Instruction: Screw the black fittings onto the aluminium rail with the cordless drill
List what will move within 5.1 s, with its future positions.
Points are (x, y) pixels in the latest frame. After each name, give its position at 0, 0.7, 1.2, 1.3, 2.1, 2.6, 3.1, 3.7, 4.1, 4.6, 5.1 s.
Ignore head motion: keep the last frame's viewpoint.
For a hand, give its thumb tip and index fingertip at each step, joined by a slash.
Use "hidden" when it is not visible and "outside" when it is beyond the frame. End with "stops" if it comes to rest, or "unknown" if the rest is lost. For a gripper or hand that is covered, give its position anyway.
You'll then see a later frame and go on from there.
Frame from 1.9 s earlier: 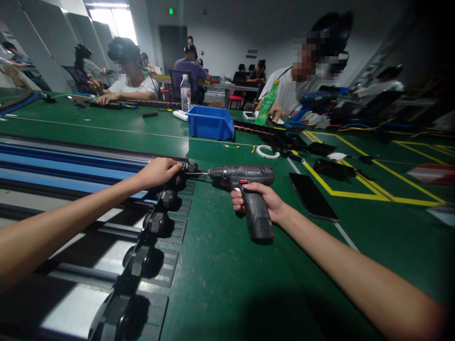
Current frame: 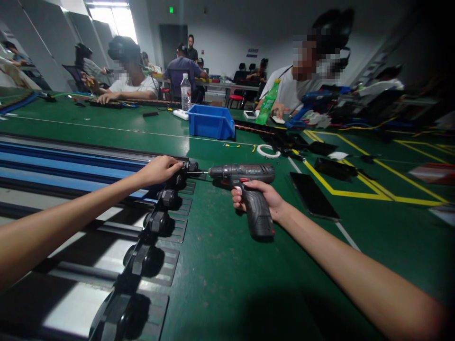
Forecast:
left hand: (184, 164)/(178, 174) (181, 159)/(174, 172) (172, 152)/(165, 164) (166, 148)/(159, 160) (151, 154)/(148, 155) (148, 154)/(147, 156) (175, 165)/(173, 156) (175, 165)/(179, 155) (175, 165)/(178, 156) (175, 164)/(176, 158) (175, 165)/(171, 170)
right hand: (245, 186)/(240, 189) (254, 177)/(241, 185) (263, 166)/(238, 176) (261, 167)/(240, 179) (240, 166)/(250, 169) (192, 183)/(193, 168) (191, 181)/(191, 167) (188, 183)/(191, 170) (187, 185)/(190, 169) stops

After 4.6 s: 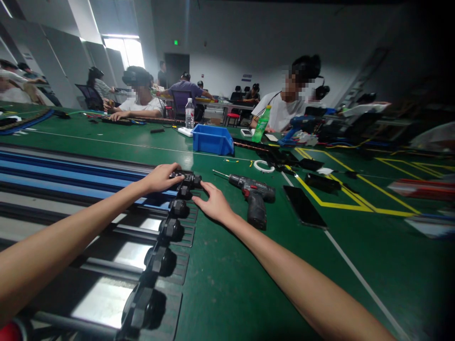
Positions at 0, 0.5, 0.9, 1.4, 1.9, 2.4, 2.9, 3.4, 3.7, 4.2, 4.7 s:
left hand: (184, 177)/(183, 171) (183, 178)/(178, 183) (183, 176)/(177, 182) (182, 173)/(174, 181) (181, 173)/(174, 180) (180, 173)/(173, 180) (180, 174)/(174, 180) (180, 173)/(177, 176) (178, 170)/(177, 173) (178, 173)/(178, 176) (179, 173)/(178, 177)
right hand: (194, 197)/(197, 182) (193, 198)/(196, 182) (192, 199)/(194, 182) (191, 200)/(192, 182) (190, 202)/(191, 182) (189, 203)/(191, 181) (189, 204)/(191, 182) (189, 204)/(191, 182) (197, 192)/(197, 176) (195, 191)/(201, 200) (196, 188)/(203, 199)

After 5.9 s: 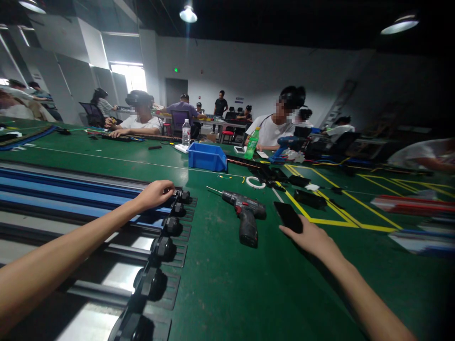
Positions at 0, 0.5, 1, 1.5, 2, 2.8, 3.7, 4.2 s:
right hand: (281, 223)/(294, 216) (280, 218)/(293, 210) (290, 217)/(302, 211) (298, 229)/(304, 219) (296, 231)/(302, 221) (302, 223)/(306, 219) (288, 221)/(296, 213) unknown

